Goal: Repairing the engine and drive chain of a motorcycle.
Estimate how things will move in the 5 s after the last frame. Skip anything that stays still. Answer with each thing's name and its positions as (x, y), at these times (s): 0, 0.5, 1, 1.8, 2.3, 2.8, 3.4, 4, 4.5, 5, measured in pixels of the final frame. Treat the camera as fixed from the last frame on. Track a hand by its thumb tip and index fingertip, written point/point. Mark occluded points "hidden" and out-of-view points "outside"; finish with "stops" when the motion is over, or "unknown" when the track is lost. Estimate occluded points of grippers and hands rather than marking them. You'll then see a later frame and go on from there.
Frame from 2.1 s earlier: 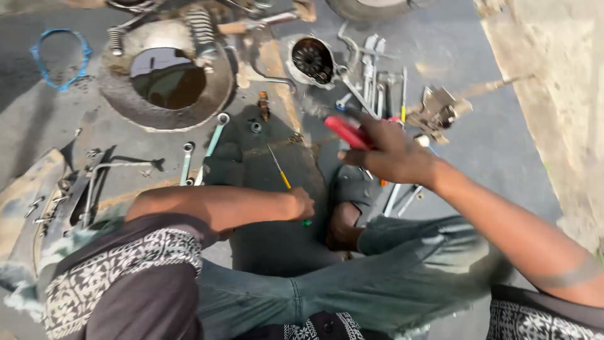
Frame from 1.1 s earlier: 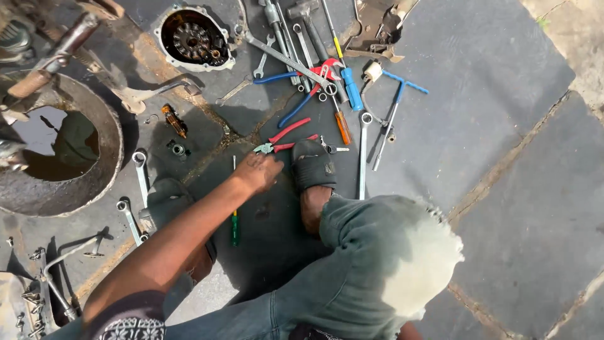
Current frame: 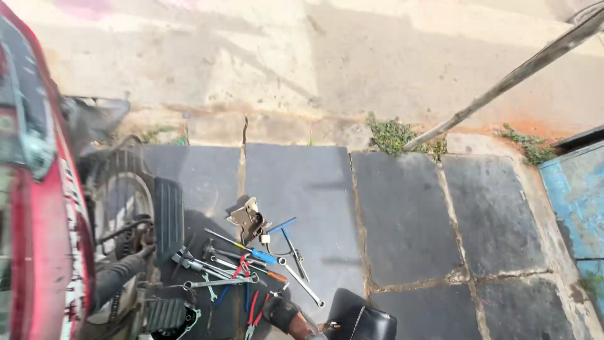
left hand: outside/(237, 325) outside outside outside outside outside outside outside outside outside

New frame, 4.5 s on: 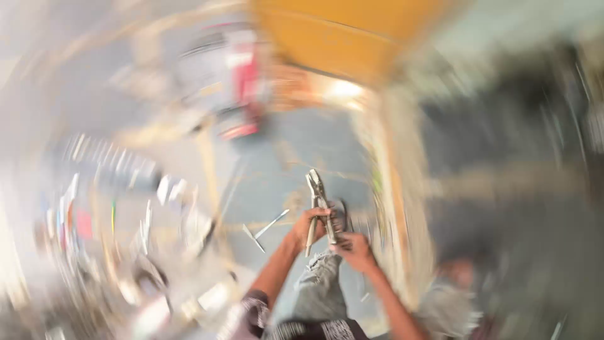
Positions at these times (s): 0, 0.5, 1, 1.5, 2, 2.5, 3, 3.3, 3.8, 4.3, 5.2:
silver locking pliers: (319, 208) (365, 285) (373, 316) (360, 300) (237, 219) (175, 218) (180, 236) (197, 219) (180, 226) (161, 271) (141, 269)
left hand: (319, 206)/(331, 200) (379, 281)/(359, 265) (402, 336)/(380, 325) (386, 325)/(355, 307) (201, 198)/(209, 208) (154, 199)/(177, 206) (173, 225)/(177, 224) (189, 216)/(191, 224) (173, 214)/(173, 224) (157, 270)/(151, 265) (124, 273)/(136, 267)
right hand: (328, 257)/(332, 253) (396, 317)/(364, 292) (406, 334)/(382, 301) (404, 308)/(370, 274) (279, 216)/(255, 210) (195, 203)/(198, 212) (194, 216)/(186, 219) (227, 194)/(220, 203) (201, 210)/(193, 225) (181, 224)/(180, 230) (147, 257)/(164, 259)

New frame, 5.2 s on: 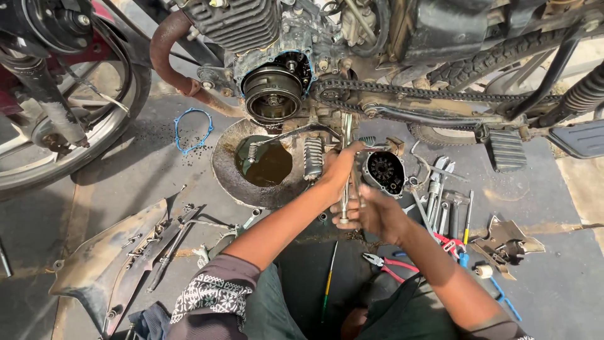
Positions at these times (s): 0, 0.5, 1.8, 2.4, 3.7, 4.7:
silver locking pliers: (347, 165) (346, 168) (347, 154) (325, 160) (345, 162) (350, 150)
left hand: (359, 144)/(352, 158) (370, 155)/(366, 171) (363, 146)/(357, 160) (338, 160)/(342, 160) (367, 158)/(362, 171) (372, 144)/(366, 163)
right hand: (361, 188)/(337, 195) (372, 184)/(344, 189) (368, 182)/(352, 185) (363, 217)/(355, 222) (369, 184)/(343, 191) (378, 168)/(354, 181)

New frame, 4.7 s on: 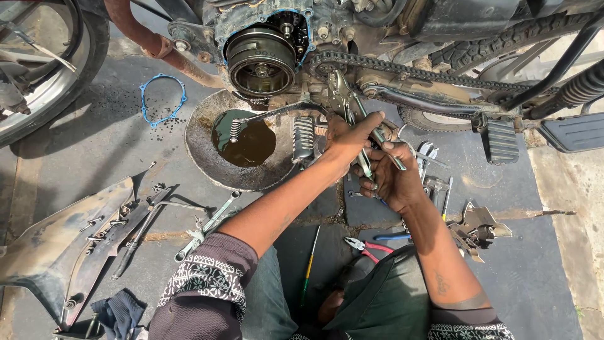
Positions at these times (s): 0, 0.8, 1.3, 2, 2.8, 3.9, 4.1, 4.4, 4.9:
left hand: (381, 117)/(371, 139) (391, 129)/(375, 143) (393, 124)/(387, 145) (382, 127)/(384, 136) (378, 127)/(379, 137) (373, 131)/(371, 137) (375, 131)/(371, 132) stops
right hand: (389, 144)/(358, 158) (382, 142)/(361, 156) (376, 153)/(359, 157) (365, 183)/(359, 196) (403, 141)/(354, 158) (382, 146)/(355, 175) (370, 169)/(356, 181) (358, 172)/(356, 188) (392, 138)/(356, 169)

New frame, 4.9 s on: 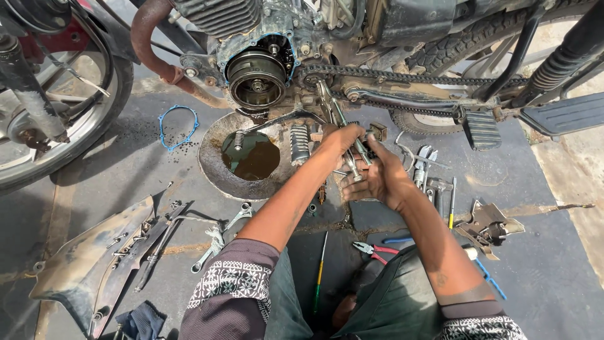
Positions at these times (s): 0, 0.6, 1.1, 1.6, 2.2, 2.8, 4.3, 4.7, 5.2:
silver locking pliers: (340, 127) (337, 129) (338, 127) (338, 125) (339, 125) (329, 122) (333, 123) (341, 130) (341, 127)
left hand: (362, 132)/(355, 137) (372, 118)/(342, 133) (356, 132)/(353, 136) (359, 129)/(357, 135) (363, 126)/(364, 130) (359, 109)/(335, 120) (358, 130)/(333, 129) (362, 116)/(352, 127) (351, 126)/(353, 134)
right hand: (374, 136)/(346, 169) (348, 155)/(349, 161) (369, 138)/(345, 164) (352, 172)/(352, 188) (358, 148)/(348, 163) (344, 150)/(341, 155) (343, 154)/(347, 161) (350, 153)/(349, 160) (342, 161)/(347, 164)

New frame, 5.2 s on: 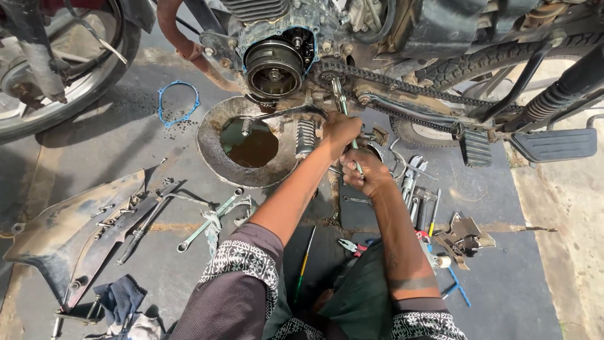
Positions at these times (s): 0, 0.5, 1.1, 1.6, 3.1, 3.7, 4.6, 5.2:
silver locking pliers: (346, 123) (348, 128) (353, 128) (351, 124) (339, 137) (340, 135) (341, 128) (342, 125)
left hand: (356, 124)/(356, 131) (356, 102)/(357, 108) (365, 102)/(362, 109) (361, 103)/(352, 109) (350, 117)/(346, 118) (346, 107)/(338, 112) (351, 98)/(346, 103) (349, 97)/(346, 100)
right hand: (344, 155)/(348, 158) (351, 143)/(348, 151) (346, 152)/(351, 154) (346, 151)/(354, 154) (339, 166)/(335, 162) (334, 151)/(312, 139) (334, 143)/(324, 140) (333, 148)/(328, 151)

